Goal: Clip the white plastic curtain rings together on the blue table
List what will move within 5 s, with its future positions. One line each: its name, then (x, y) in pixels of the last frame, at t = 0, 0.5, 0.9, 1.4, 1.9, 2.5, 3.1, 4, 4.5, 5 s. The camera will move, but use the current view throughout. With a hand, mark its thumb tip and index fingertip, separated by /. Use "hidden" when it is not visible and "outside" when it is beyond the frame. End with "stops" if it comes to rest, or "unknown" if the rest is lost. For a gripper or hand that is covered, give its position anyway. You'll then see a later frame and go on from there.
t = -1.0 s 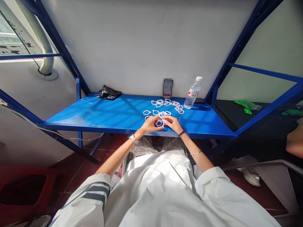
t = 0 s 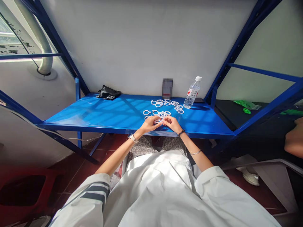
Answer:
right hand: (162, 121)/(163, 121) (162, 122)/(163, 123) (161, 122)/(163, 122) (160, 123)/(162, 127) (160, 126)/(162, 128) stops

